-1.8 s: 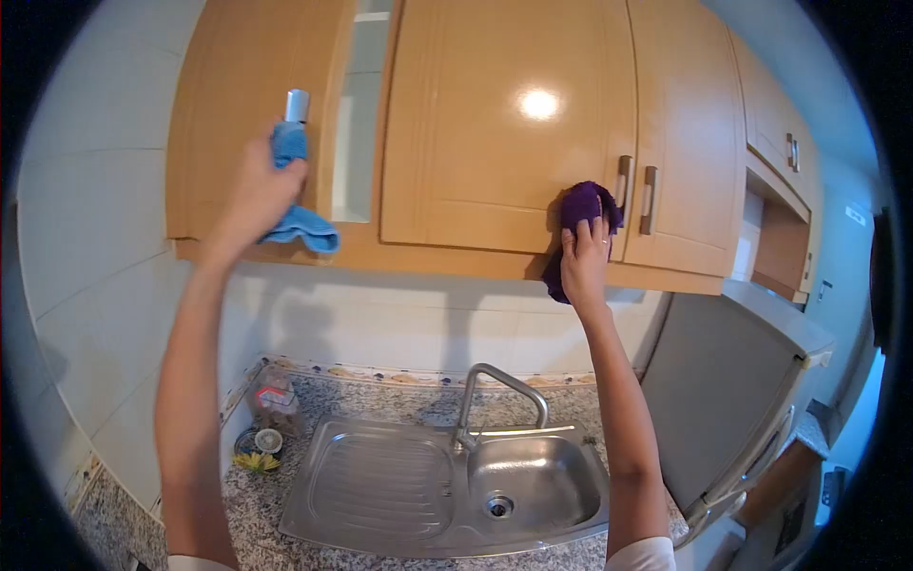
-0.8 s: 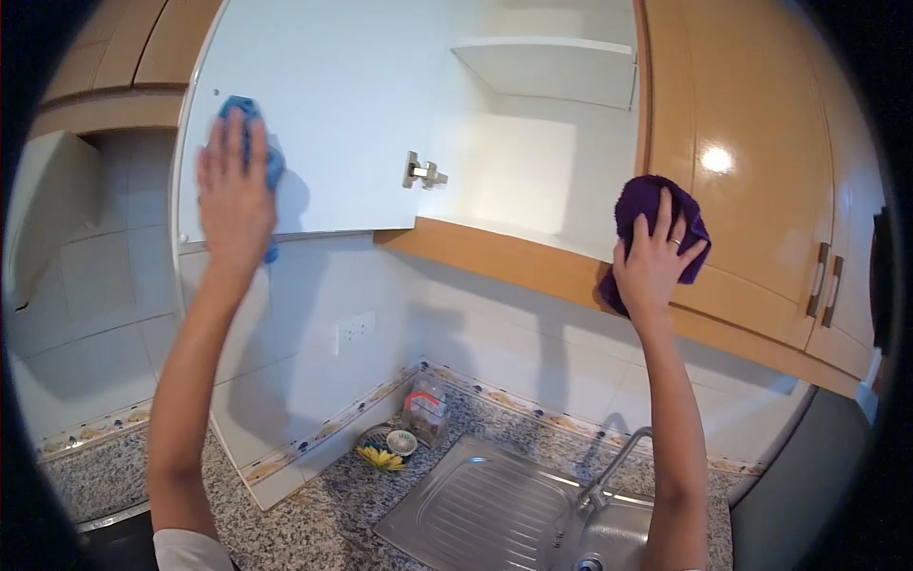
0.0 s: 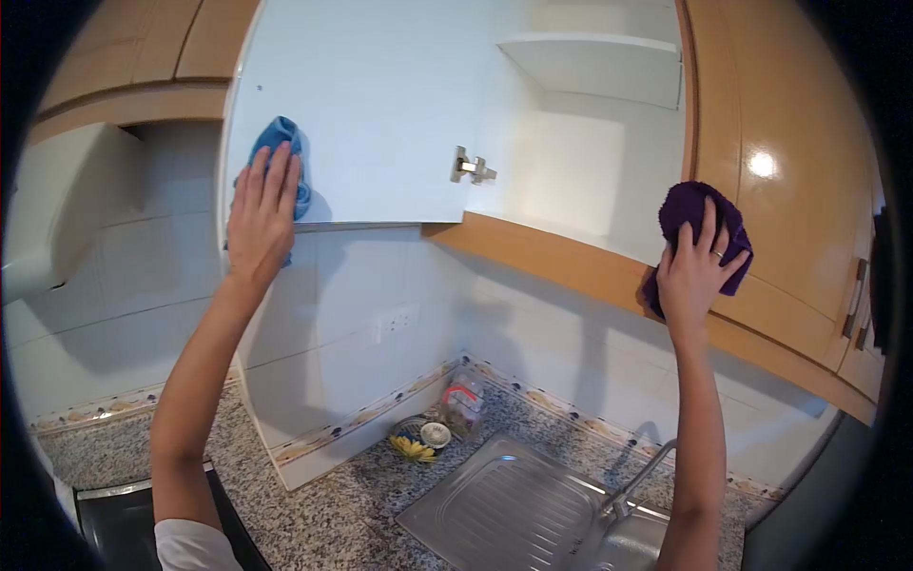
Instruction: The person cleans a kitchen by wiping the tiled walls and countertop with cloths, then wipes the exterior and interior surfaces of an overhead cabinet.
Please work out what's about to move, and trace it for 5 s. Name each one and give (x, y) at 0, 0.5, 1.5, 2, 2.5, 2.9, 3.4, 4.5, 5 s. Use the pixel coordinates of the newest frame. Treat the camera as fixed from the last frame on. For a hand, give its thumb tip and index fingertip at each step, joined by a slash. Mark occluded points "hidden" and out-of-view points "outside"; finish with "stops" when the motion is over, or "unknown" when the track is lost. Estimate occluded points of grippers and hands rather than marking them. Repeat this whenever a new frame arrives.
blue cloth: (277, 174) (253, 192) (277, 148) (278, 147) (274, 146) (270, 145) stops
purple cloth: (700, 238) (699, 243) (404, 206) (389, 164) (335, 79) (414, 24) (457, 67) (300, 12) (471, 83)
left hand: (282, 191)/(291, 151) (256, 208)/(282, 165) (295, 159)/(308, 110) (290, 159)/(305, 113) (285, 162)/(289, 112) (289, 167)/(290, 112) (293, 171)/(291, 113) stops
right hand: (677, 243)/(688, 224) (681, 244)/(691, 229) (381, 214)/(395, 204) (377, 159)/(380, 155) (302, 81)/(319, 55) (382, 5)/outside (443, 36)/(456, 34) (261, 34)/(268, 19) (462, 52)/(483, 55)

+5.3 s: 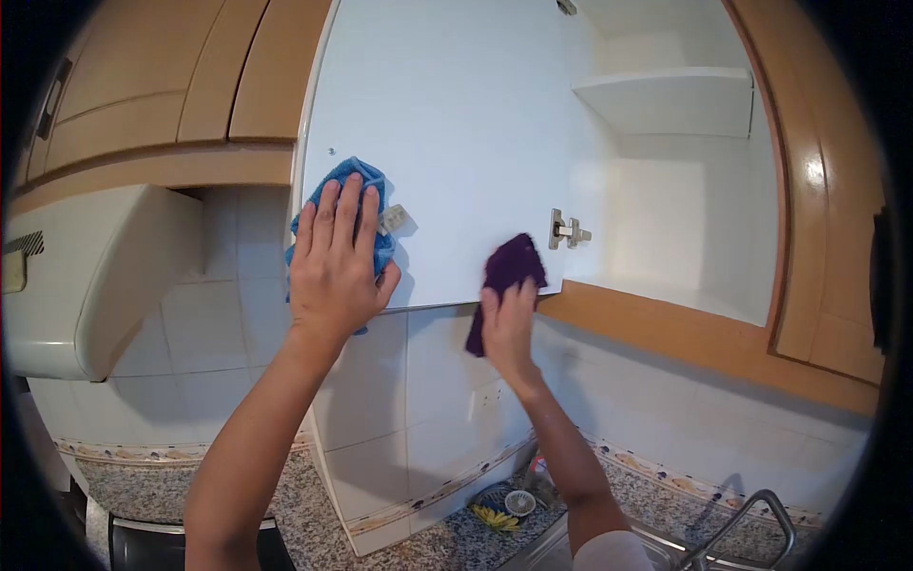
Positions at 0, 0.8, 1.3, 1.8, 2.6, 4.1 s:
blue cloth: (347, 221) (355, 223) (356, 222) (354, 222) (349, 227) (431, 284)
purple cloth: (509, 283) (552, 265) (546, 277) (497, 187) (734, 340) (696, 350)
left hand: (375, 254)/(371, 184) (376, 253)/(376, 185) (371, 254)/(377, 186) (372, 257)/(377, 187) (372, 252)/(370, 189) (451, 289)/(448, 256)
right hand: (486, 277)/(507, 261) (527, 269)/(543, 252) (524, 275)/(542, 263) (479, 206)/(489, 200) (716, 327)/(734, 315) (695, 382)/(687, 371)

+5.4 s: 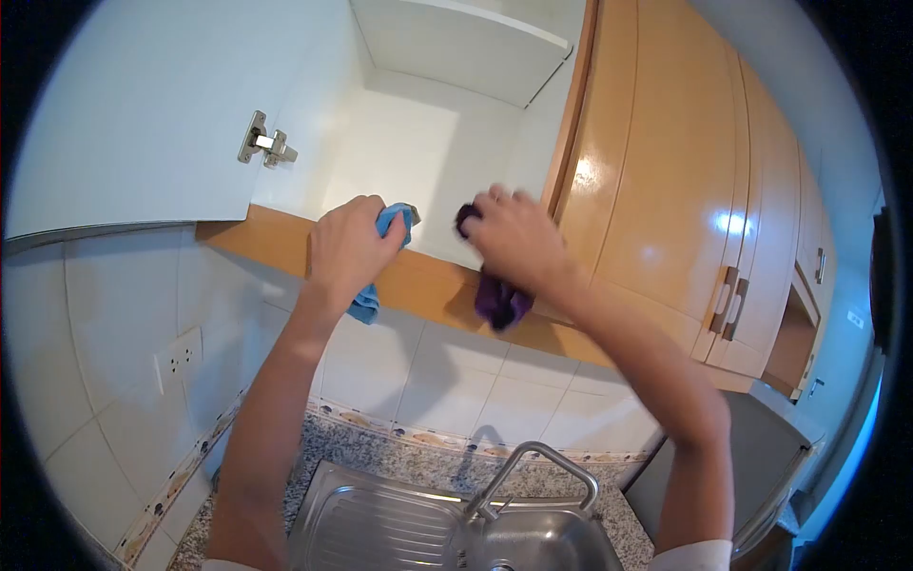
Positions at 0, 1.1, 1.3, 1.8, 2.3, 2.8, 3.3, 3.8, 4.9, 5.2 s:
blue cloth: (379, 250) (375, 239) (373, 242) (374, 237) (374, 240) (373, 239) (369, 238) (377, 238) (323, 212) (324, 210)
purple cloth: (495, 268) (587, 57) (576, 137) (588, 73) (579, 29) (525, 43) (572, 41) (539, 34) (450, 23) (520, 44)
left hand: (396, 216)/(376, 223) (383, 218)/(376, 214) (382, 221)/(374, 214) (381, 222)/(373, 215) (379, 224)/(374, 214) (378, 227)/(374, 215) (376, 228)/(372, 216) (380, 226)/(374, 214) (337, 218)/(333, 209) (340, 212)/(333, 208)
right hand: (485, 233)/(485, 228) (565, 56)/(572, 48) (556, 124)/(557, 101) (568, 61)/(576, 49) (544, 0)/(555, 7) (504, 17)/(505, 6) (566, 24)/(567, 25) (518, 1)/(533, 6) (443, 14)/(443, 2) (516, 24)/(518, 19)

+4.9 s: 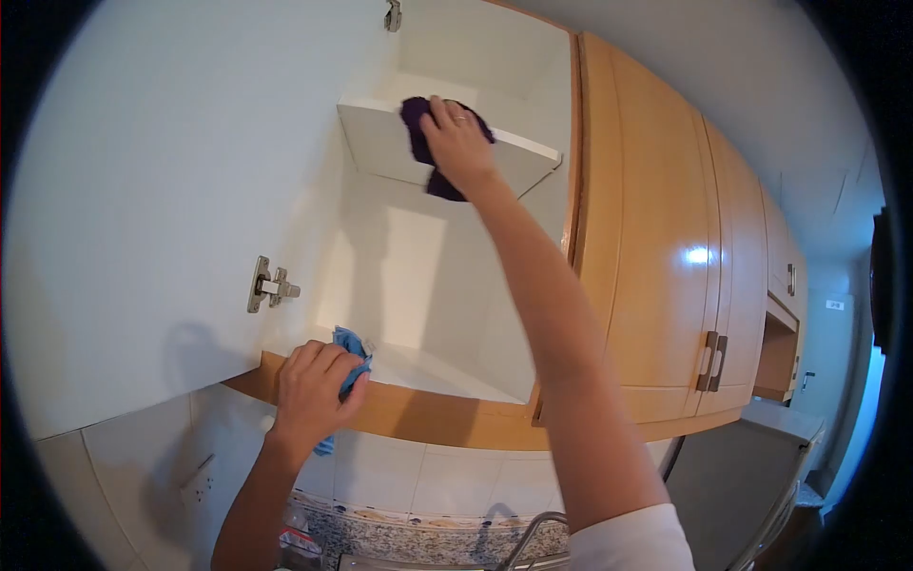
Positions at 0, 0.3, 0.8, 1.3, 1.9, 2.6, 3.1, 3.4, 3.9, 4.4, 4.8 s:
purple cloth: (444, 140) (511, 159) (395, 135) (556, 123) (560, 159) (537, 160) (463, 136) (496, 145) (489, 145) (316, 184) (377, 106)
right hand: (437, 129)/(436, 115) (508, 137)/(509, 131) (398, 120)/(402, 109) (542, 106)/(547, 94) (540, 145)/(539, 134) (527, 135)/(520, 130) (450, 133)/(442, 114) (481, 147)/(481, 113) (472, 134)/(469, 124) (318, 180)/(329, 160) (384, 129)/(378, 102)

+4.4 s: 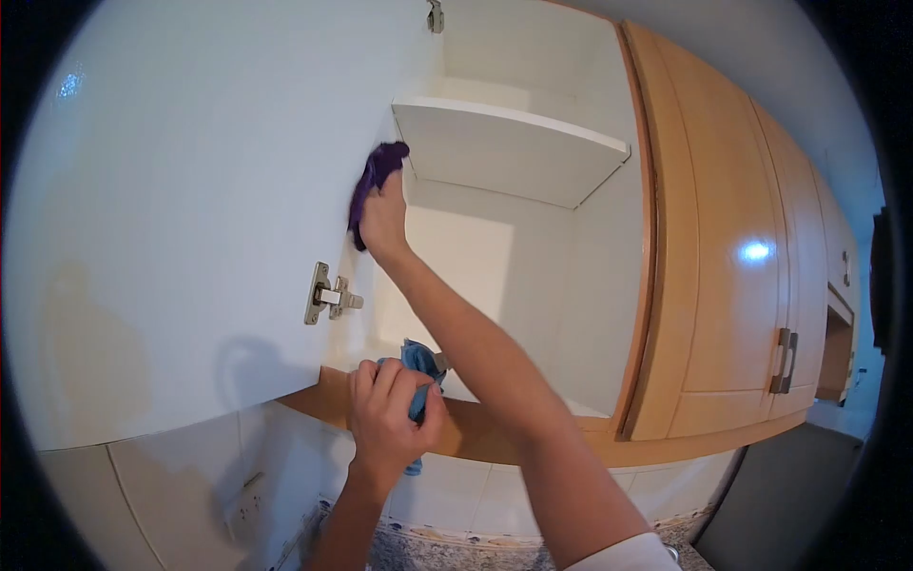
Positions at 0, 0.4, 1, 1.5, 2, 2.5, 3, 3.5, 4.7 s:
blue cloth: (418, 380) (417, 378) (414, 377) (408, 376) (423, 383) (385, 363) (392, 371) (392, 363) (387, 365)
purple cloth: (375, 188) (436, 101) (481, 113) (590, 124) (357, 171) (545, 350) (545, 417) (571, 282) (536, 292)
left hand: (425, 385)/(423, 385) (428, 386)/(424, 383) (429, 385)/(422, 382) (430, 386)/(422, 385) (428, 383)/(424, 381) (402, 333)/(396, 325) (397, 361)/(399, 362) (396, 369)/(397, 364) (389, 372)/(389, 366)
right hand: (377, 184)/(388, 163) (446, 125)/(437, 97) (463, 105)/(485, 115) (577, 104)/(597, 108) (343, 151)/(376, 126) (529, 314)/(516, 314) (538, 427)/(530, 394) (547, 276)/(545, 270) (552, 299)/(550, 293)

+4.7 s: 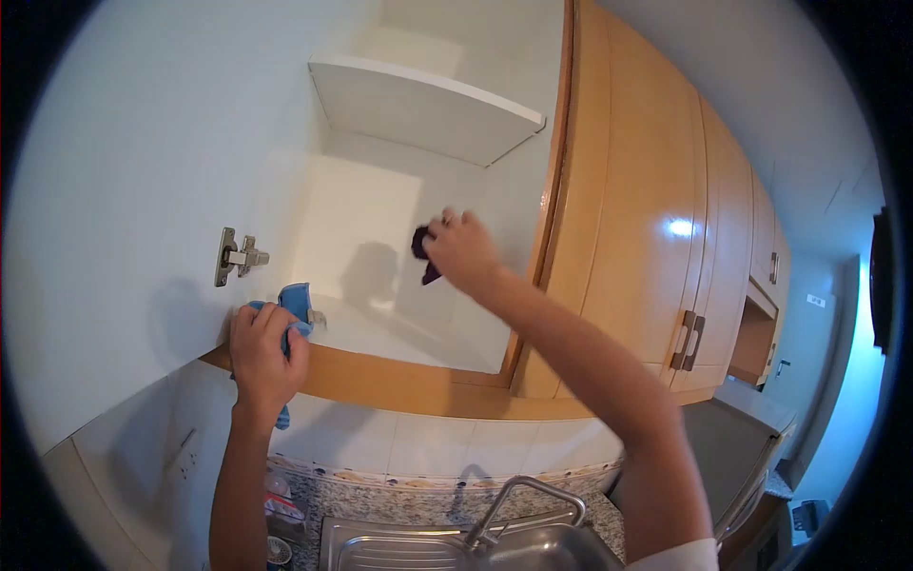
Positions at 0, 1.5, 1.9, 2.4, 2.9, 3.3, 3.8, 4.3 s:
purple cloth: (432, 250) (327, 259) (477, 189) (461, 258) (469, 211) (348, 193) (434, 176) (361, 203)
left hand: (290, 329)/(290, 323) (285, 346)/(287, 334) stops
right hand: (448, 257)/(446, 252) (335, 275)/(321, 264) (461, 195)/(480, 177) (450, 286)/(456, 274) (449, 223)/(468, 193) (343, 215)/(350, 185) (410, 188)/(418, 185) (354, 224)/(349, 201)

